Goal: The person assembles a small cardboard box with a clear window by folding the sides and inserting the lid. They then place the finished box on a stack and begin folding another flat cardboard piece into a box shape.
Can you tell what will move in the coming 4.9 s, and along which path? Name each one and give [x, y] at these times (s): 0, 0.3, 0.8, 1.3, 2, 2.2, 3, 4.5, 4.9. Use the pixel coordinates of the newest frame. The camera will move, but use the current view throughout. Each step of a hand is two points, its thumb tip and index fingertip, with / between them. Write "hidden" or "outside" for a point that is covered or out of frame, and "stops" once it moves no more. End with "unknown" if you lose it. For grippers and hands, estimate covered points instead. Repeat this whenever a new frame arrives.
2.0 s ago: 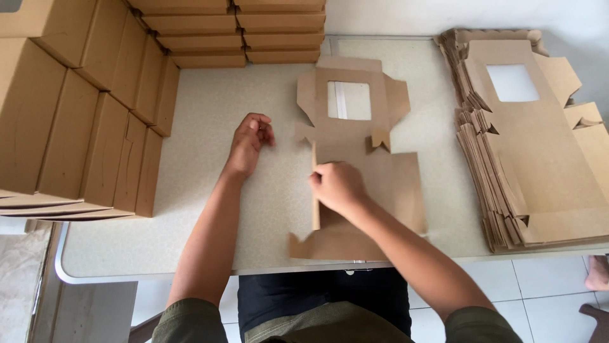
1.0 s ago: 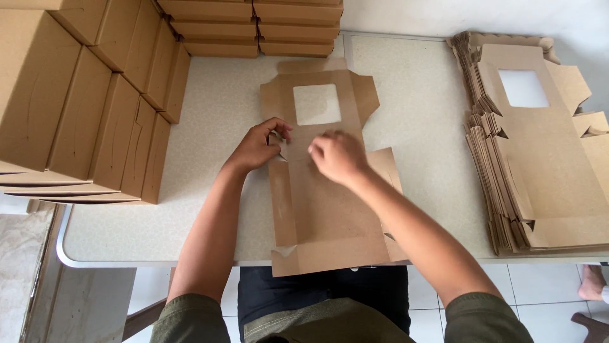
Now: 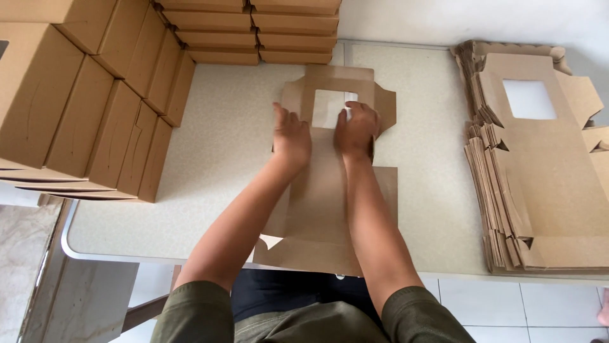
left hand: [302, 134]/[298, 132] [326, 112]/[321, 105] [333, 113]/[315, 95] [336, 113]/[318, 95] [334, 113]/[319, 89] [329, 115]/[323, 92] [333, 114]/[314, 89] [336, 111]/[322, 92] [344, 109]/[323, 92]
right hand: [344, 111]/[345, 108] [356, 115]/[357, 109] [369, 102]/[366, 100] [346, 89]/[352, 65] [344, 94]/[336, 87] [331, 109]/[322, 85] [322, 87]/[331, 67] [373, 113]/[377, 93] [366, 120]/[364, 105]

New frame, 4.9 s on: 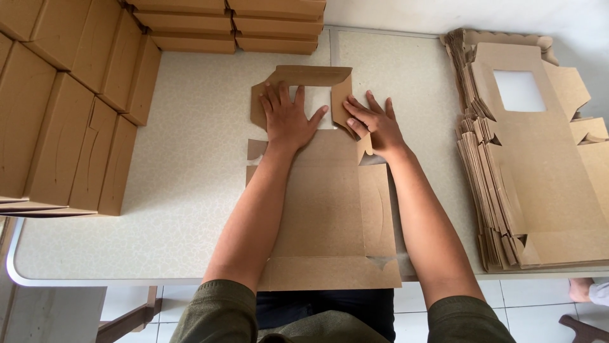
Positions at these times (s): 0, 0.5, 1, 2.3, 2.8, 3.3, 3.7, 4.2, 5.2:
flat cardboard box blank with clear window: [317, 165] [316, 166] [315, 166] [318, 165] [318, 164] [317, 158] [312, 152] [309, 154] [306, 151]
left hand: [324, 108]/[301, 89] [336, 124]/[301, 87] [336, 125]/[300, 87] [343, 124]/[307, 89] [340, 130]/[322, 94] [342, 123]/[316, 87] [326, 107]/[308, 96] [338, 183]/[314, 125] [336, 178]/[313, 120]
right hand: [347, 119]/[344, 103] [344, 116]/[369, 84] [346, 89]/[369, 67] [350, 155]/[369, 112] [364, 145]/[370, 111] [387, 172]/[372, 135] [346, 167]/[348, 139] [337, 168]/[351, 133] [344, 221]/[354, 152]

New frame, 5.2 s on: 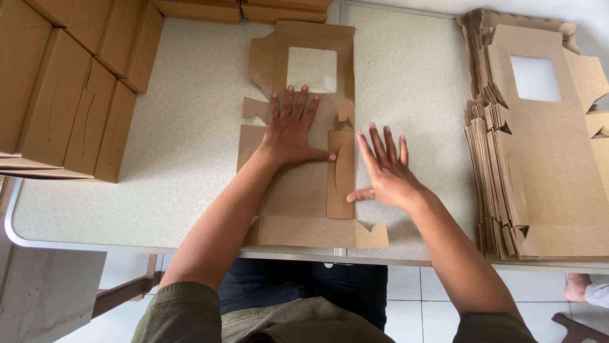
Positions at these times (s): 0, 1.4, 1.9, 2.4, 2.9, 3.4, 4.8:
right hand: [343, 203]/[358, 134] [347, 150]/[375, 106] [365, 187]/[360, 128] [348, 231]/[349, 144] [367, 229]/[353, 149] [356, 242]/[345, 155] [350, 240]/[342, 154]

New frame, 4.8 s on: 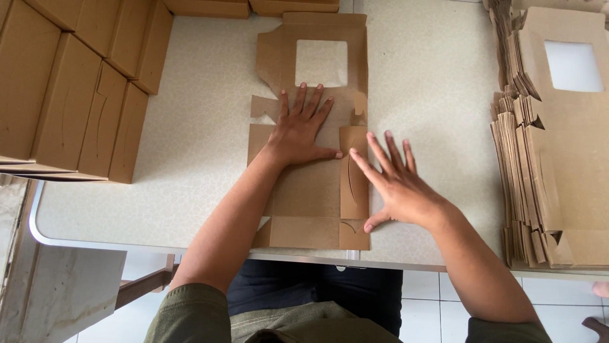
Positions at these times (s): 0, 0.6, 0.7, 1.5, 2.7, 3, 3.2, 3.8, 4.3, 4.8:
flat cardboard box blank with clear window: [319, 127] [320, 129] [321, 129] [320, 132] [329, 133] [327, 132] [330, 132] [337, 136] stops
left hand: [343, 156]/[332, 99] [342, 157]/[335, 102] [342, 157]/[335, 102] [302, 103]/[259, 76] [321, 111]/[313, 87] [312, 103]/[308, 101] [322, 102]/[312, 98] [328, 112]/[317, 89] [328, 116]/[318, 94] [332, 120]/[324, 94]
right hand: [361, 240]/[352, 151] [359, 262]/[328, 181] [358, 261]/[329, 180] [344, 193]/[343, 159] [272, 99]/[296, 78] [269, 86]/[296, 59] [272, 86]/[297, 54] [272, 75]/[307, 48] [274, 65]/[306, 35] [274, 76]/[304, 70]

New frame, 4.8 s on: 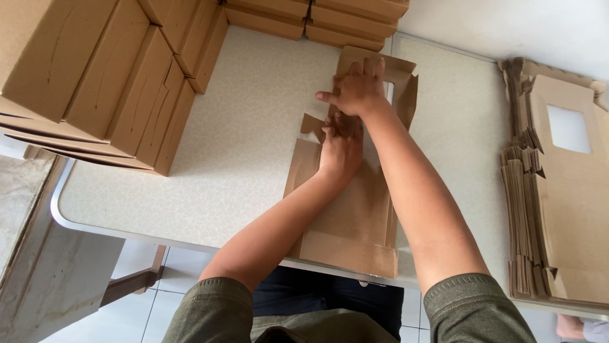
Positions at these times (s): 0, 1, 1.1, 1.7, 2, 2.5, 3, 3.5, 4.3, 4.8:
left hand: [356, 141]/[353, 116] [299, 104]/[295, 112] [299, 109]/[297, 119] [322, 126]/[322, 123] [325, 128]/[316, 110] [328, 119]/[317, 95] [327, 141]/[317, 98] [295, 145]/[304, 112] [327, 164]/[322, 109] [332, 138]/[321, 102]
right hand: [315, 92]/[338, 91] [340, 113]/[338, 107] [342, 114]/[339, 107] [344, 113]/[335, 107] [336, 118]/[339, 103] [330, 125]/[336, 103] [330, 127]/[337, 105] [336, 124]/[342, 102] [338, 122]/[340, 106] [328, 134]/[337, 104]

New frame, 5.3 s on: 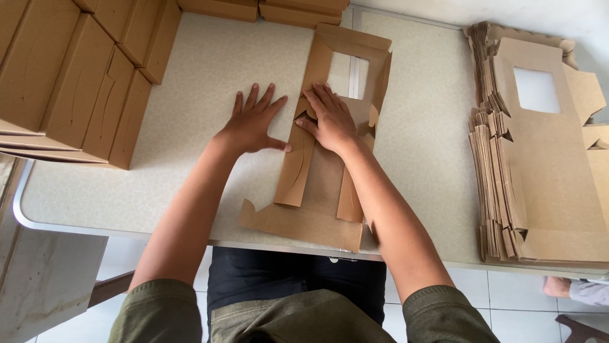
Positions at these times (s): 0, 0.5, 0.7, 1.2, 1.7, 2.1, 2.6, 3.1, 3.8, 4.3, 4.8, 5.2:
left hand: [288, 151]/[286, 98] [285, 187]/[290, 125] [281, 199]/[290, 135] [283, 192]/[285, 119] [291, 139]/[287, 80] [299, 121]/[289, 74] [270, 177]/[280, 119] [260, 209]/[269, 142] [283, 221]/[274, 140] [276, 226]/[279, 143] [272, 236]/[282, 145] [275, 237]/[285, 145]

